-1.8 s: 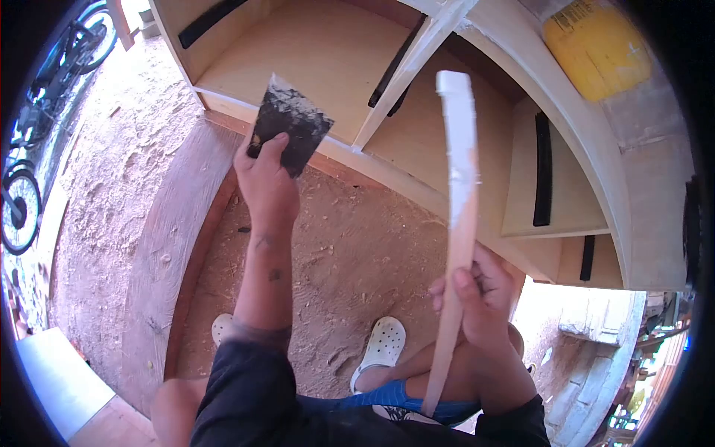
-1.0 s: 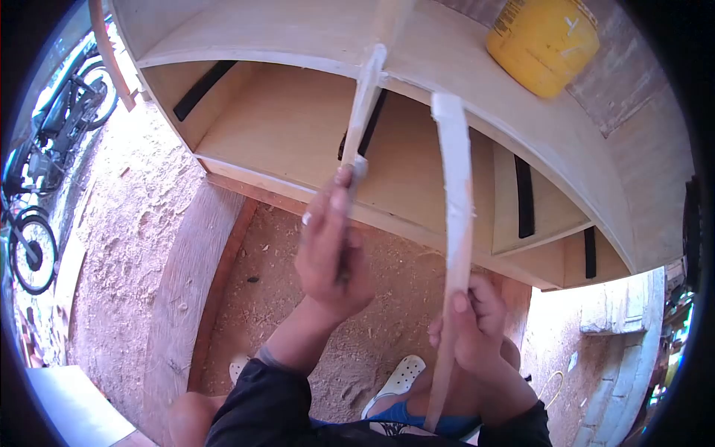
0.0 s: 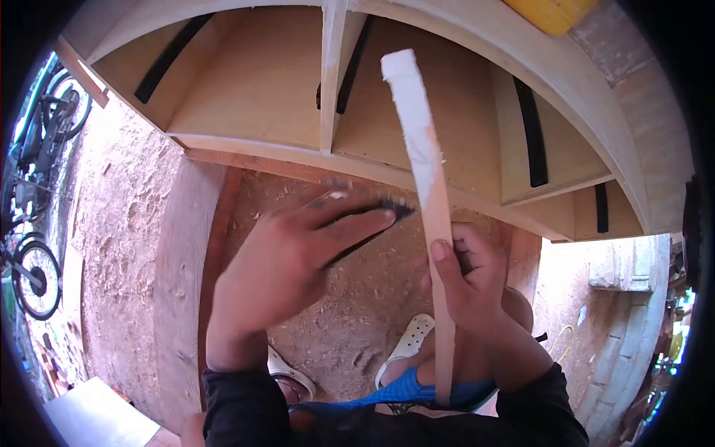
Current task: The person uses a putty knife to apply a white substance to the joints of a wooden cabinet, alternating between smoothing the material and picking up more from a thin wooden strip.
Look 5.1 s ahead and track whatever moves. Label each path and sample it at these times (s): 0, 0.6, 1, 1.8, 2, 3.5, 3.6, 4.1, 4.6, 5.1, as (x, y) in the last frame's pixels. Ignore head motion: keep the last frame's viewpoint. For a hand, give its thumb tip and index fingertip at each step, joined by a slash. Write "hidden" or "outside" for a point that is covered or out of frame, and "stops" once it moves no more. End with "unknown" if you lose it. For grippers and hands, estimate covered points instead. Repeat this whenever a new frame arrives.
dark metal putty knife: (378, 217) (334, 187) (340, 178) (341, 164) (331, 165) (336, 153) (325, 165) (312, 153) (346, 164) (346, 146)
thin wooden strip with white putty: (437, 223) (446, 233) (441, 216) (451, 202) (451, 200) (434, 208) (435, 208) (431, 208) (435, 210) (437, 210)
left hand: (326, 238)/(384, 207) (334, 194)/(326, 172) (345, 187)/(330, 163) (347, 175)/(328, 153) (346, 171)/(325, 149) (347, 175)/(322, 147) (340, 181)/(313, 148) (311, 162)/(303, 128) (352, 179)/(322, 141) (357, 158)/(323, 129)
right hand: (436, 245)/(430, 241) (445, 230)/(440, 230) (437, 200)/(432, 204) (445, 164)/(440, 165) (448, 168)/(441, 167) (430, 173)/(428, 178) (431, 171)/(429, 176) (426, 172)/(423, 176) (429, 174)/(426, 176) (432, 174)/(429, 179)

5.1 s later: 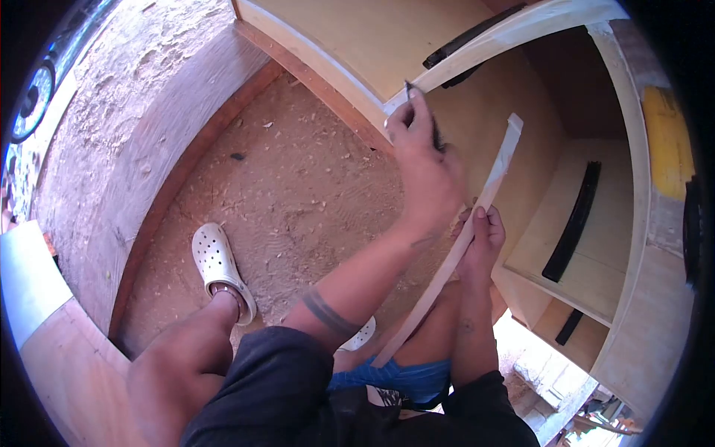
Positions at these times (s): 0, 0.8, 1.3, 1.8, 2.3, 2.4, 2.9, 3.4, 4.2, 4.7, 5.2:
dark metal putty knife: (431, 125) (478, 135) (450, 182) (472, 50) (479, 65) (472, 55) outside (454, 8) (436, 31) (390, 66) (436, 42)
thin wooden strip with white putty: (461, 244) (456, 234) (455, 225) (450, 230) (468, 247) (469, 252) (480, 290) (477, 285) (485, 296) (491, 311) (490, 309)
left hand: (432, 145)/(420, 91) (448, 177)/(497, 137) (418, 185)/(474, 171) (430, 79)/(497, 14) (440, 89)/(495, 34) (424, 92)/(487, 28) (424, 47)/(482, 29) (438, 55)/(499, 52) (425, 79)/(467, 67) (390, 105)/(418, 94) (424, 87)/(467, 80)
right hand: (481, 208)/(474, 209) (470, 206)/(464, 208) (461, 210)/(455, 211) (463, 204)/(456, 207) (477, 228)/(472, 229) (481, 233)/(475, 234) (487, 285)/(478, 287) (482, 282)/(469, 282) (487, 296)/(473, 297) (491, 313)/(480, 311) (490, 311)/(478, 310)

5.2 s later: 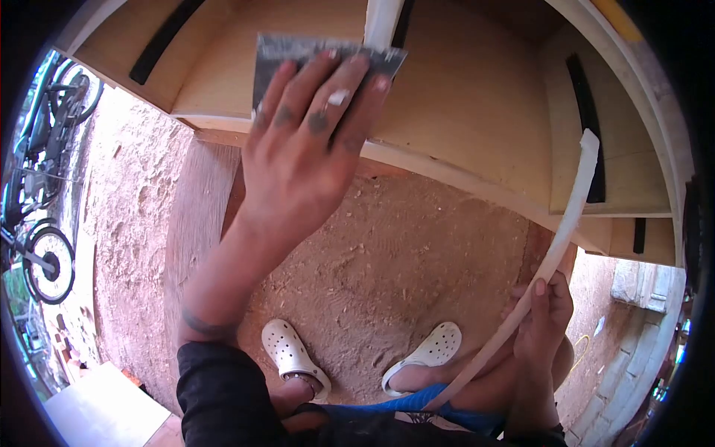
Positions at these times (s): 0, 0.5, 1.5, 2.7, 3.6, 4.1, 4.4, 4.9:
dark metal putty knife: (326, 73) (327, 118) (326, 144) (335, 145) (335, 179) (382, 186) (312, 169) (312, 163)
thin wooden strip with white putty: (543, 276) (544, 277) (539, 273) (538, 278) (537, 285) (529, 294) (526, 301) (508, 312)
left hand: (347, 119)/(377, 85) (347, 152)/(362, 130) (342, 179)/(358, 156) (349, 177)/(366, 159) (341, 211)/(359, 190) (370, 203)/(384, 172) (298, 164)/(303, 144) (308, 151)/(312, 131)
right hand: (543, 278)/(533, 282) (544, 279)/(535, 280) (538, 277)/(530, 275) (537, 281)/(528, 280) (538, 287)/(529, 283) (531, 291)/(525, 279) (532, 294)/(523, 291) (520, 298)/(511, 298)

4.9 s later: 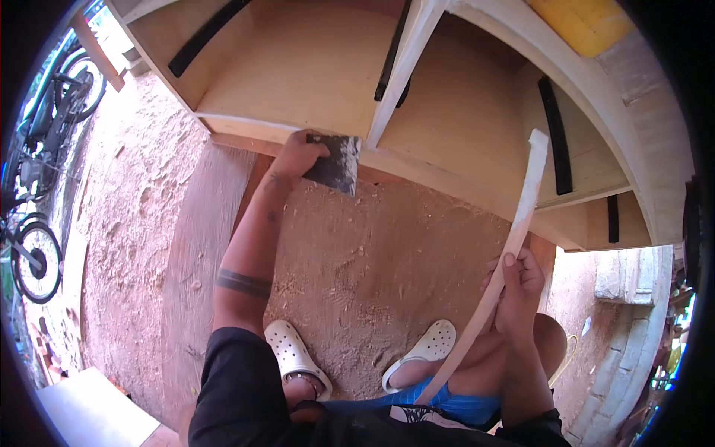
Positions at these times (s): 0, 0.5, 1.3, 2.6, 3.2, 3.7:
dark metal putty knife: (333, 162) (345, 121) (367, 40) (391, 57) (396, 67) (430, 137)
thin wooden strip with white putty: (502, 268) (492, 274) (495, 277) (483, 268) (482, 269) (504, 270)
left hand: (332, 151)/(334, 137) (339, 102)/(341, 85) (342, 14)/(358, 9) (367, 49)/(387, 48) (365, 58)/(387, 52) (412, 152)/(429, 116)
right hand: (509, 254)/(502, 258) (502, 255)/(492, 256) (504, 254)/(496, 255) (492, 241)/(485, 242) (490, 242)/(482, 242) (514, 256)/(498, 257)

